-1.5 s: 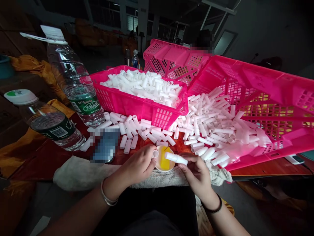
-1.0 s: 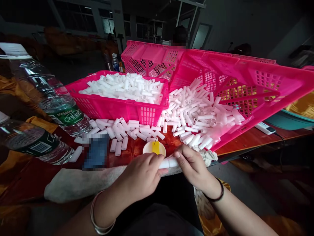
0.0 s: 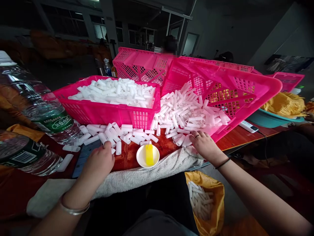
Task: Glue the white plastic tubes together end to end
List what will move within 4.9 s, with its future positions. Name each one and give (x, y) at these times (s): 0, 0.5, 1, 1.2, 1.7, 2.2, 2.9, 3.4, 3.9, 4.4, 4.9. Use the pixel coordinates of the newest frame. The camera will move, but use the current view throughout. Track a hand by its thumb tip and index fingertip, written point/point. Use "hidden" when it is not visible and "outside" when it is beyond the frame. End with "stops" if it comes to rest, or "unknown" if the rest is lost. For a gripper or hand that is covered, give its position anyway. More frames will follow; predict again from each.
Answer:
narrow white plastic tube: (193, 136) (153, 157) (153, 158) (154, 158) (154, 158) (158, 154) (185, 185) hidden hidden hidden hidden
wide white plastic tube: (112, 151) (129, 162) (139, 156) (139, 155) (138, 156) (139, 156) (174, 187) hidden hidden hidden hidden
narrow white plastic tube: hidden hidden hidden hidden hidden hidden hidden (157, 129) (154, 148) (153, 151) (153, 158)
wide white plastic tube: hidden hidden hidden hidden hidden hidden hidden (122, 147) (125, 157) (138, 154) (138, 155)
left hand: (111, 153)/(111, 147) (124, 166)/(130, 161) (147, 169)/(142, 149) (147, 169)/(142, 150) (147, 170)/(142, 150) (138, 158)/(141, 154) (156, 186)/(157, 167) (119, 151)/(121, 141) (117, 160)/(124, 159) (146, 171)/(142, 147) (147, 170)/(143, 148)
right hand: (193, 141)/(191, 139) (158, 159)/(150, 151) (158, 162)/(152, 158) (158, 161)/(154, 157) (158, 161)/(154, 156) (161, 158)/(160, 153) (186, 175)/(189, 185) (159, 131)/(156, 131) (158, 153)/(154, 149) (156, 154)/(151, 150) (157, 161)/(153, 159)

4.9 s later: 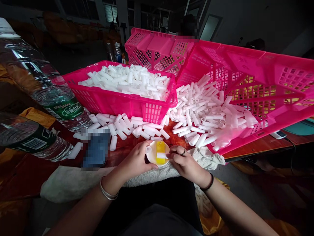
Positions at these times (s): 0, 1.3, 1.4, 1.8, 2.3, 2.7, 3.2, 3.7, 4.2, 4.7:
narrow white plastic tube: (164, 156) (175, 164) (175, 166) (175, 170) (235, 193) hidden hidden hidden hidden hidden
wide white plastic tube: (148, 150) (162, 165) (165, 167) (166, 172) (232, 192) hidden hidden hidden hidden hidden
narrow white plastic tube: hidden hidden hidden hidden hidden (198, 136) (167, 145) (165, 148) (164, 155) (166, 155)
wide white plastic tube: hidden hidden hidden hidden hidden (132, 148) (142, 165) (139, 165) (149, 154) (149, 152)
left hand: (156, 167)/(154, 143) (158, 166)/(160, 160) (161, 168)/(163, 162) (168, 175)/(168, 178) (115, 142)/(111, 139) (134, 150)/(134, 141) (137, 168)/(148, 161) (136, 166)/(138, 168) (156, 165)/(153, 150) (158, 167)/(154, 145)
right hand: (169, 160)/(165, 158) (175, 168)/(173, 161) (174, 161)/(173, 163) (171, 155)/(178, 171) (225, 159)/(223, 159) (201, 140)/(196, 138) (171, 149)/(165, 139) (170, 151)/(165, 143) (170, 159)/(166, 158) (169, 159)/(168, 154)

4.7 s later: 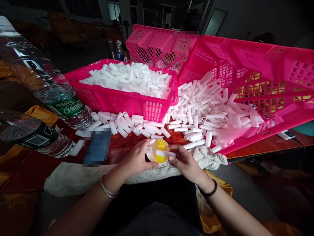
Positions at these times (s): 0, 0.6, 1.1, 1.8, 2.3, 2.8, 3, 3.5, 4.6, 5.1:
narrow white plastic tube: (166, 153) (169, 154) (177, 176) hidden hidden hidden hidden hidden hidden hidden
wide white plastic tube: (149, 150) (153, 154) (169, 176) hidden hidden hidden hidden hidden hidden hidden
narrow white plastic tube: hidden hidden hidden (186, 146) (165, 144) (165, 148) (165, 152) (165, 154) (171, 158) (182, 185)
wide white plastic tube: hidden hidden hidden (140, 121) (134, 151) (147, 149) (147, 148) (148, 149) (158, 157) (174, 185)
left hand: (157, 165)/(154, 143) (149, 157)/(151, 151) (168, 182)/(166, 182) (138, 127)/(138, 121) (132, 154)/(137, 147) (154, 166)/(151, 141) (155, 166)/(152, 142) (155, 165)/(152, 143) (151, 157)/(155, 150) (175, 192)/(173, 195)
right hand: (169, 157)/(168, 152) (171, 159)/(170, 152) (178, 165)/(181, 180) (192, 144)/(187, 146) (168, 149)/(162, 138) (168, 151)/(164, 146) (169, 156)/(164, 152) (170, 157)/(166, 152) (169, 162)/(169, 157) (181, 175)/(185, 192)

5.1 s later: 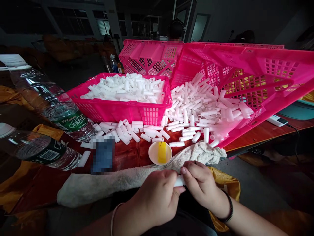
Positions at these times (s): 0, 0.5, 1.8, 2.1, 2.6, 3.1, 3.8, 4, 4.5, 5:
narrow white plastic tube: hidden hidden (165, 151) (164, 152) (166, 156) (170, 150) (178, 160) (178, 164) (179, 171) (232, 190)
wide white plastic tube: hidden (136, 138) (151, 150) (150, 150) (150, 151) (150, 149) (164, 162) (165, 167) (171, 174) (226, 191)
left hand: (179, 187)/(177, 191) (135, 141)/(140, 137) (158, 165)/(153, 143) (158, 165)/(153, 144) (158, 166)/(152, 145) (153, 154)/(152, 146) (162, 166)/(161, 158) (164, 170)/(163, 167) (174, 178)/(171, 185) (150, 144)/(156, 142)

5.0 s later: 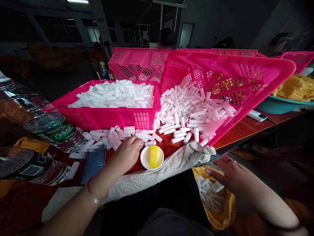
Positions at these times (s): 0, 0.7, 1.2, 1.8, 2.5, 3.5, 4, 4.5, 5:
narrow white plastic tube: hidden (160, 149) (157, 153) (156, 160) (157, 160) (161, 152) (169, 164) (221, 184) hidden
wide white plastic tube: hidden (128, 166) (144, 158) (143, 159) (143, 160) (141, 156) (158, 168) (208, 185) hidden
left hand: (142, 149)/(148, 146) (120, 174)/(130, 162) (151, 171)/(146, 150) (152, 171)/(147, 153) (152, 170)/(145, 154) (143, 158)/(144, 153) (153, 171)/(156, 164) (172, 187)/(166, 158) (151, 170)/(145, 144)
right hand: (202, 164)/(203, 166) (164, 155)/(160, 151) (161, 155)/(157, 153) (161, 164)/(156, 161) (161, 163)/(157, 160) (165, 157)/(166, 153) (167, 166)/(167, 165) (219, 177)/(222, 188) (162, 149)/(157, 141)

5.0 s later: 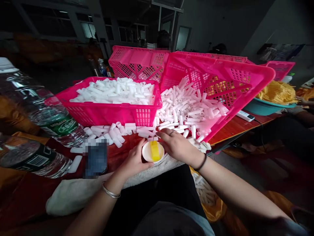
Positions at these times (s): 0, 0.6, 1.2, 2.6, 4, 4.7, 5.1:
narrow white plastic tube: hidden hidden hidden hidden (162, 144) (156, 146) (155, 146)
wide white plastic tube: hidden hidden hidden hidden (134, 152) (143, 149) (144, 150)
left hand: (152, 163)/(146, 139) (154, 168)/(146, 142) (153, 166)/(145, 141) (152, 165)/(143, 140) (136, 153)/(136, 152) (152, 165)/(146, 145) (152, 165)/(146, 145)
right hand: (163, 142)/(159, 136) (152, 145)/(151, 147) (154, 141)/(156, 146) (164, 141)/(161, 145) (168, 146)/(161, 141) (160, 147)/(157, 146) (160, 147)/(157, 145)

